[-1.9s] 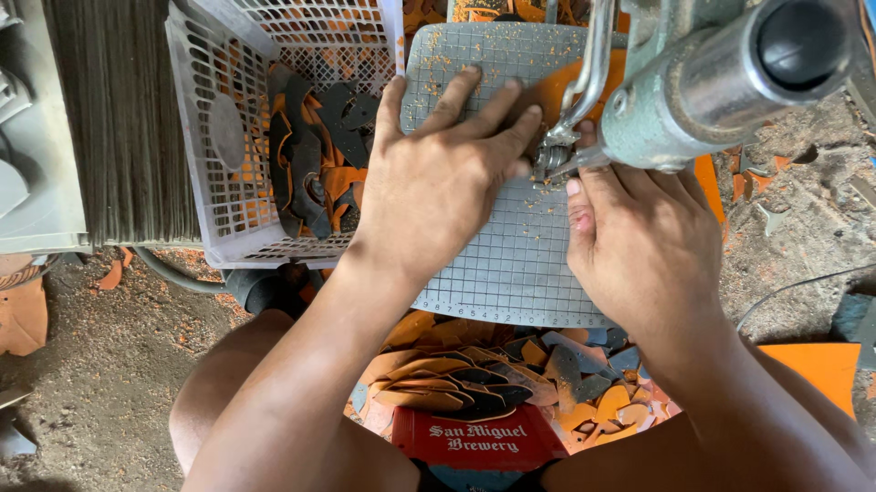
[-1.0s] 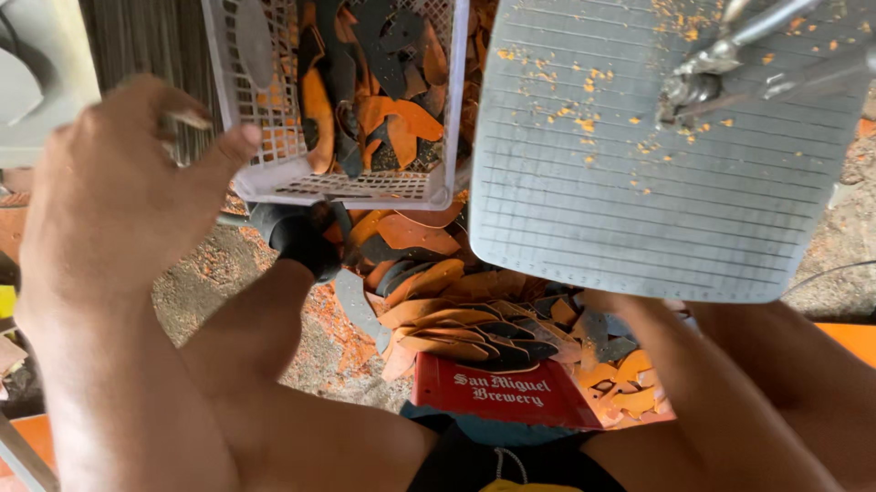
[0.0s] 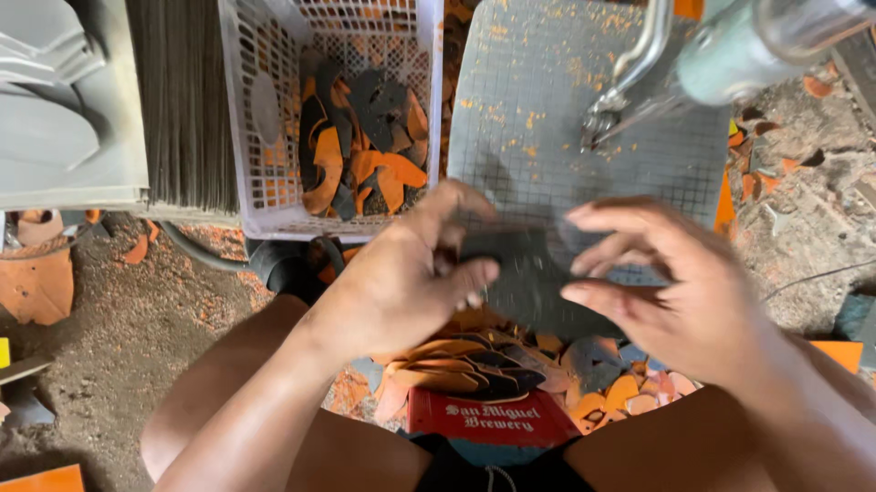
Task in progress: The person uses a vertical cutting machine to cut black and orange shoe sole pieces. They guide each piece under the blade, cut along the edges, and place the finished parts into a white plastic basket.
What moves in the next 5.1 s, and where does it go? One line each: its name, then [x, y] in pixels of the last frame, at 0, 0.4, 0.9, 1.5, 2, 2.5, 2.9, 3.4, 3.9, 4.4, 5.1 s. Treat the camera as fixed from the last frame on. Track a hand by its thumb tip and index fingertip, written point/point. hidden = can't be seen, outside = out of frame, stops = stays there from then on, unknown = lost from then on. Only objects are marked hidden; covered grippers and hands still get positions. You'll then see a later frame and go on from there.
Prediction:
black sole piece: [541, 284] [542, 217] [549, 203] [552, 191] [568, 194] [575, 189] [569, 187] [567, 189] [551, 194] [552, 185] [558, 166]
left hand: [495, 274]/[492, 229] [497, 250]/[495, 172] [503, 232]/[505, 163] [506, 223]/[503, 155] [532, 234]/[513, 167] [543, 227]/[514, 167] [556, 231]/[521, 187] [558, 240]/[524, 178] [512, 258]/[503, 204] [537, 261]/[509, 213] [570, 248]/[532, 220]
right hand: [568, 301]/[571, 229] [604, 273]/[601, 241] [621, 251]/[609, 228] [620, 235]/[612, 212] [633, 205]/[641, 178] [637, 172]/[655, 141] [645, 134]/[660, 121] [631, 169]/[652, 151] [589, 217]/[606, 179] [594, 187]/[602, 161] [596, 163]/[599, 148]

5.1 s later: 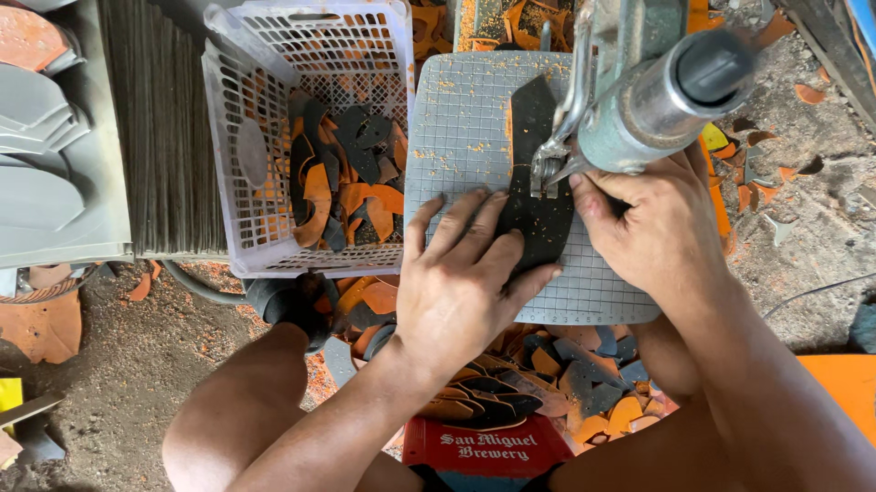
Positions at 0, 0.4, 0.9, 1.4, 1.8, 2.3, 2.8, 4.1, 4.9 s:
black sole piece: [537, 191] [534, 182] [530, 176] [528, 171] [520, 164] [508, 144] [498, 143] [490, 132] [481, 117]
left hand: [551, 271]/[512, 246] [563, 278]/[520, 241] [499, 237]/[499, 215] [507, 241]/[505, 224] [510, 231]/[503, 210] [506, 230]/[501, 212] [510, 230]/[497, 211] [521, 215]/[500, 188] [521, 205]/[493, 175]
right hand: [575, 185]/[577, 170] [577, 170]/[579, 139] [531, 260]/[563, 234] [547, 255]/[572, 222] [550, 241]/[572, 210] [560, 231]/[570, 199] [558, 227]/[562, 192] [570, 198]/[563, 184] [573, 171]/[573, 156]

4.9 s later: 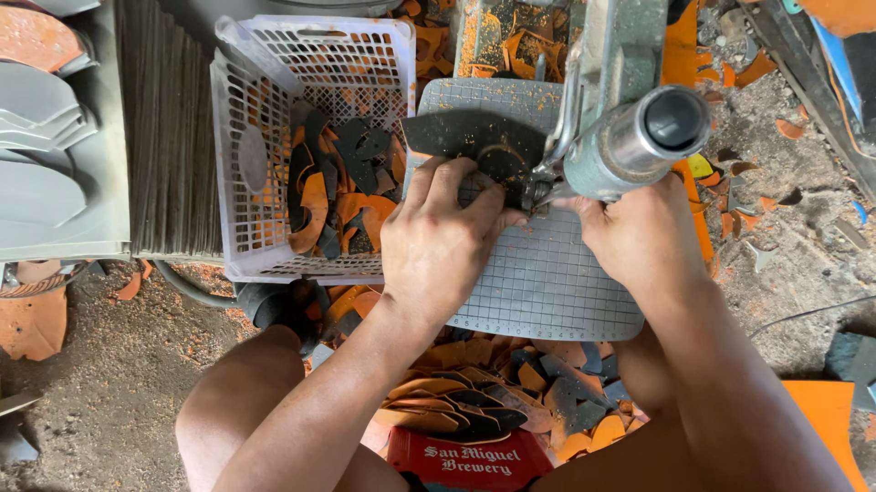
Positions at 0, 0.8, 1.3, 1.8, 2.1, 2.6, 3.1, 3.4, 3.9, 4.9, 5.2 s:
black sole piece: [486, 137] [301, 149] stops
dark brown sole piece: hidden hidden hidden [437, 406] [553, 258] [551, 249] [548, 248] [547, 245] [542, 239] [529, 218] [529, 213]
left hand: [521, 222]/[496, 192] [296, 168]/[241, 136] [323, 231]/[288, 214] [353, 202]/[331, 184] [468, 286]/[460, 245] [493, 296]/[487, 261] [499, 292]/[493, 263] [498, 286]/[492, 258] [484, 262]/[475, 237] [475, 196]/[445, 160] [478, 178]/[448, 140]
right hand: [572, 192]/[571, 178] [631, 265]/[627, 238] [415, 347]/[423, 316] [516, 406]/[476, 388] [675, 262]/[653, 255] [609, 278]/[609, 227] [615, 257]/[610, 218] [606, 254]/[610, 214] [597, 262]/[603, 222] [554, 273]/[592, 240] [542, 267]/[585, 244]

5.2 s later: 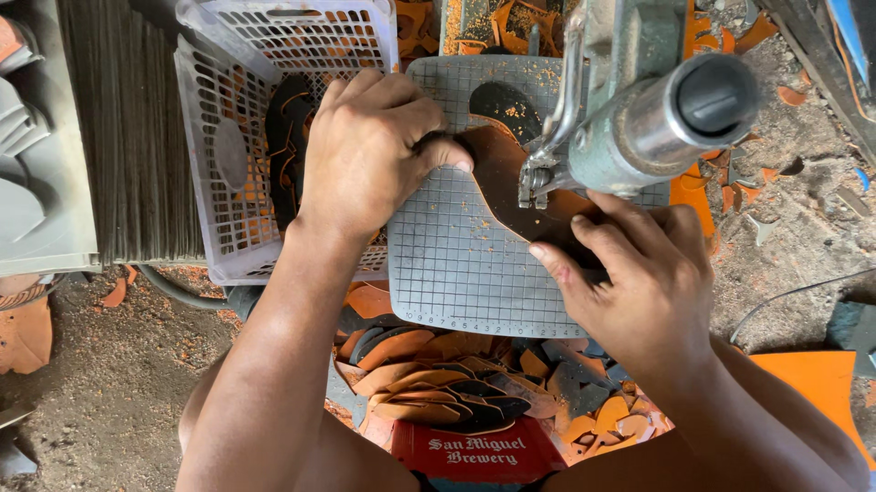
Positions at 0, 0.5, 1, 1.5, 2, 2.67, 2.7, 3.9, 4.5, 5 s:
dark brown sole piece: [523, 198] [532, 205] [531, 204] [535, 193] [534, 194] [532, 188] [532, 188] [533, 156] [532, 149] [534, 139]
left hand: [469, 164]/[435, 124] [503, 272]/[482, 217] [532, 271]/[485, 195] [522, 250]/[482, 173] [502, 219]/[488, 149] [501, 193]/[504, 130] [501, 192]/[505, 129] [521, 243]/[498, 181] [511, 226]/[497, 160] [509, 210]/[498, 145]
right hand: [538, 254]/[583, 228] [606, 277]/[588, 248] [583, 288]/[572, 251] [548, 291]/[558, 249] [515, 280]/[535, 241] [497, 264]/[526, 229] [496, 263]/[526, 228] [558, 244]/[567, 187] [555, 237]/[565, 186] [554, 221]/[562, 180]

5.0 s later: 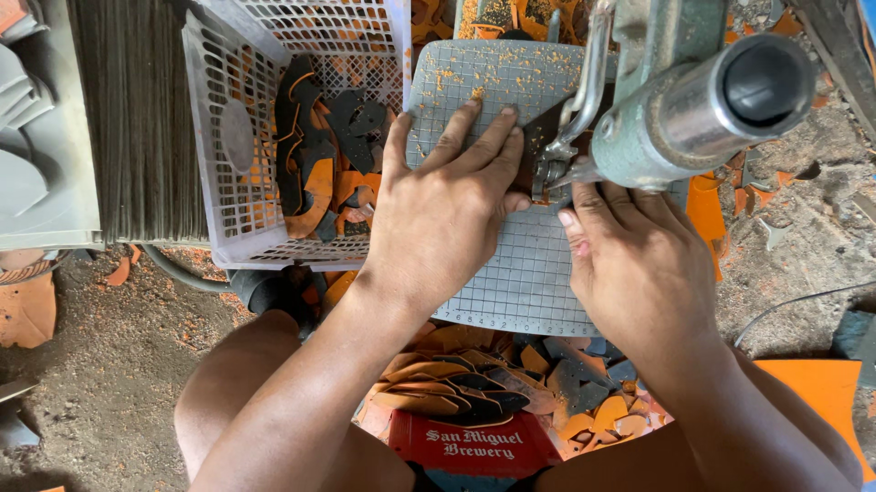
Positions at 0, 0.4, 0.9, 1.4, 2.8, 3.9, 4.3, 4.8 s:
dark brown sole piece: [550, 131] [551, 121] [553, 85] [327, 76] [314, 107] stops
orange sole piece: hidden hidden hidden hidden [424, 382] [574, 225] [563, 221] [558, 218]
left hand: [522, 203]/[514, 136] [521, 194]/[514, 123] [515, 149]/[534, 109] [297, 120]/[228, 82] [321, 202]/[298, 170] [502, 277]/[501, 236] [501, 264]/[501, 222] [487, 237]/[492, 201]
right hand: [568, 217]/[578, 175] [569, 210]/[579, 154] [571, 204]/[576, 150] [739, 160]/[762, 140] [475, 374]/[449, 351] [642, 245]/[628, 204] [639, 239]/[629, 203] [612, 252]/[622, 210]

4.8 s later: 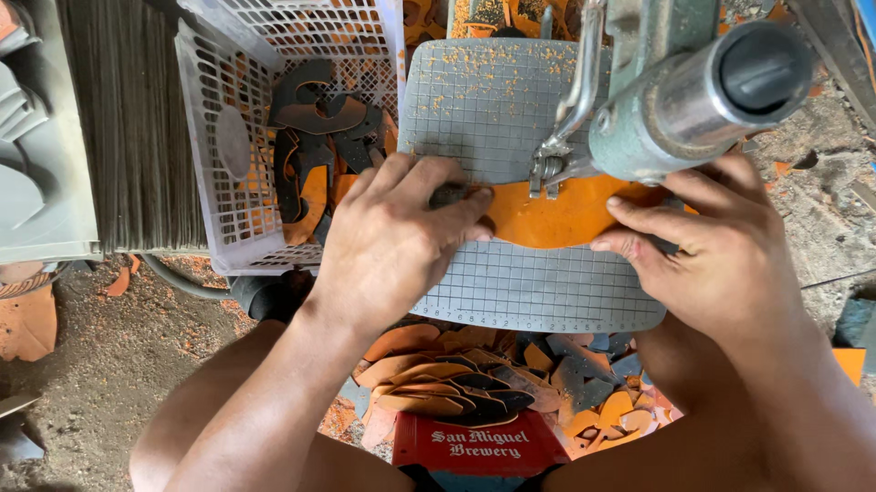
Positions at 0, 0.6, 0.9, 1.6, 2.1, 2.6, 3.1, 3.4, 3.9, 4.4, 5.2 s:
orange sole piece: [554, 215] [552, 207] [546, 204] [546, 196] [545, 197] [544, 185] [550, 177] [552, 175] [557, 169] [545, 151] [544, 142]
left hand: [485, 235]/[488, 200] [477, 201]/[455, 161] [476, 174]/[447, 127] [480, 168]/[464, 147] [538, 262]/[498, 183] [529, 233]/[499, 156] [514, 202]/[506, 132] [513, 186]/[517, 117] [521, 167]/[532, 106] [540, 251]/[496, 202] [530, 233]/[503, 188]
right hand: [609, 247]/[617, 205] [584, 253]/[612, 218] [563, 261]/[600, 230] [552, 271]/[586, 231] [586, 292]/[590, 243] [553, 290]/[565, 243] [529, 276]/[554, 230] [518, 268]/[543, 224] [500, 251]/[537, 212] [587, 237]/[596, 169] [573, 230]/[577, 187]

